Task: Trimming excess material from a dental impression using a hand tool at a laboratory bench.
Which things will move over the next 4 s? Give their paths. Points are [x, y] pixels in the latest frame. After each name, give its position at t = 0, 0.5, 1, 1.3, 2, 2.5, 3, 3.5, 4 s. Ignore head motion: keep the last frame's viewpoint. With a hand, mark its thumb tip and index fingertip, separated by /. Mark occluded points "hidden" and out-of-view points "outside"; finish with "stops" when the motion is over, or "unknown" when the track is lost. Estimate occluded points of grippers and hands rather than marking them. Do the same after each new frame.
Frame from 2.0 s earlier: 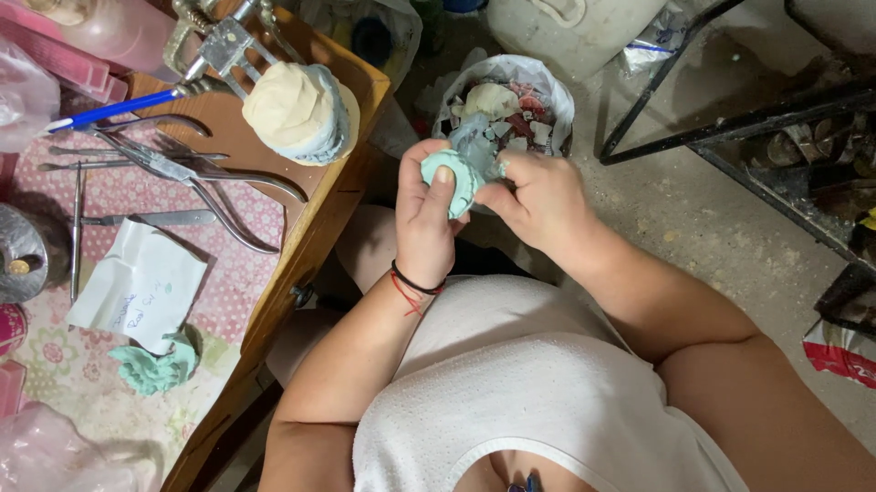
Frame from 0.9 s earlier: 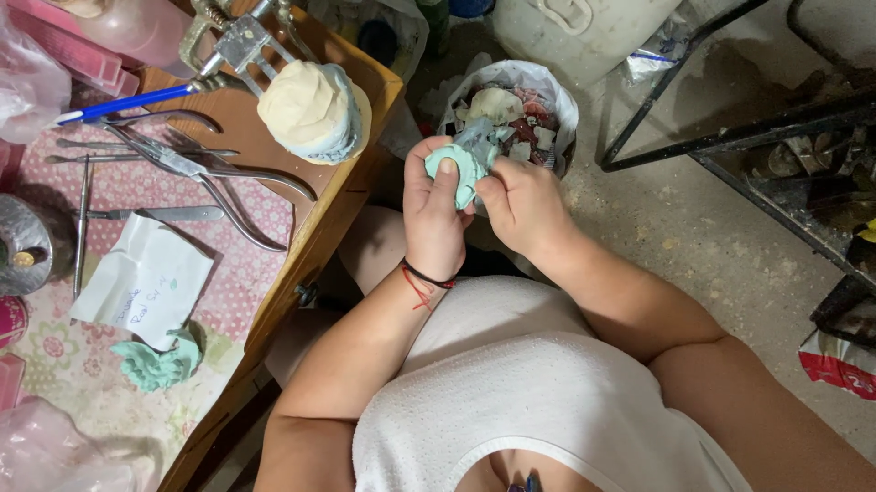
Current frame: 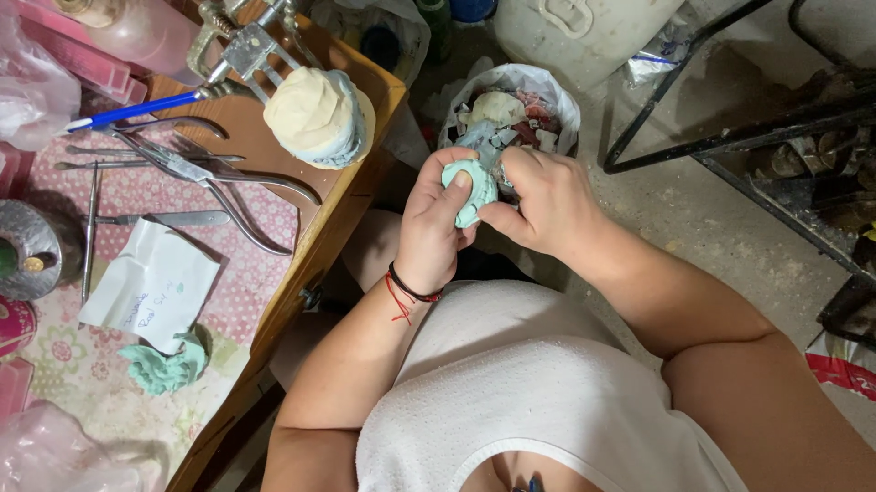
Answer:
left hand: [462, 171]/[474, 154] [446, 167]/[454, 150] [464, 184]/[473, 161] [465, 182]/[473, 163] [457, 171]/[463, 157] [461, 176]/[468, 161] [455, 175]/[462, 163] [465, 185]/[472, 165] [459, 179]/[464, 159]
right hand: [479, 214]/[514, 181] [473, 190]/[504, 180] [478, 223]/[510, 176] [480, 210]/[512, 186] [483, 183]/[499, 185] [482, 208]/[510, 176] [480, 192]/[508, 185] [481, 253]/[494, 175] [471, 219]/[490, 197]

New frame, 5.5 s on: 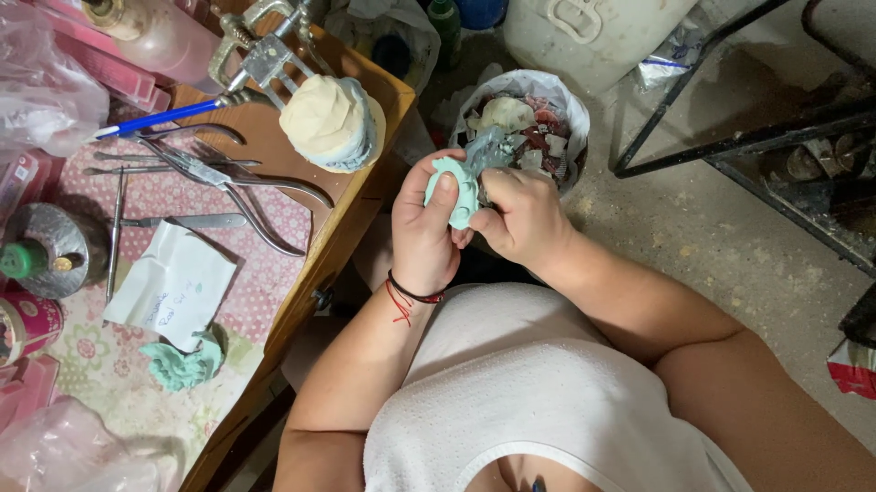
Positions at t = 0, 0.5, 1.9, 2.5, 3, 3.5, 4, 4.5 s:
mint green dental impression: [454, 191] [471, 215] [457, 213] [456, 210] [456, 178] [469, 202] [477, 223] [475, 211]
yellow-handled utility knife: [483, 194] [502, 207] [500, 196] [492, 191] [509, 178] [527, 164] [517, 205] hidden
left hand: [449, 176]/[463, 153] [471, 206]/[468, 176] [465, 206]/[456, 177] [466, 198]/[464, 174] [477, 207]/[440, 136] [500, 245]/[461, 148] [504, 279]/[479, 171] [497, 252]/[463, 163]
right hand: [473, 227]/[497, 201] [492, 282]/[490, 191] [490, 244]/[495, 193] [483, 218]/[492, 203] [542, 190]/[549, 174] [533, 163]/[514, 163] [531, 275]/[504, 183] [505, 238]/[494, 212]

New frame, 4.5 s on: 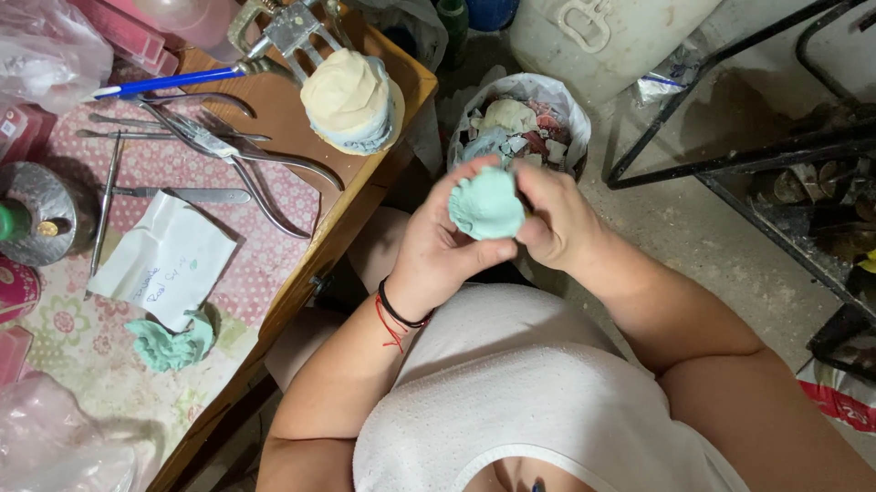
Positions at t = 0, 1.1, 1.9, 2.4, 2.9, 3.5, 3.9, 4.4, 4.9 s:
mint green dental impression: [486, 204] [469, 189] [487, 210] [490, 217] [496, 208] [494, 224] [492, 224] [487, 214] [483, 208]
yellow-handled utility knife: hidden [529, 191] [548, 206] [537, 202] [543, 190] [530, 204] [526, 213] [520, 211] [522, 205]
left hand: [507, 246]/[478, 154] [506, 230]/[456, 148] [513, 244]/[472, 172] [514, 262]/[490, 182] [515, 264]/[492, 181] [525, 277]/[508, 172] [525, 275]/[508, 176] [520, 263]/[500, 167] [517, 258]/[489, 164]
right hand: [517, 232]/[501, 208] [523, 197]/[528, 207] [542, 182]/[516, 171] [510, 250]/[516, 192] [523, 216]/[534, 205] [497, 278]/[523, 197] [492, 266]/[505, 206] [489, 251]/[514, 213] [484, 239]/[520, 205]

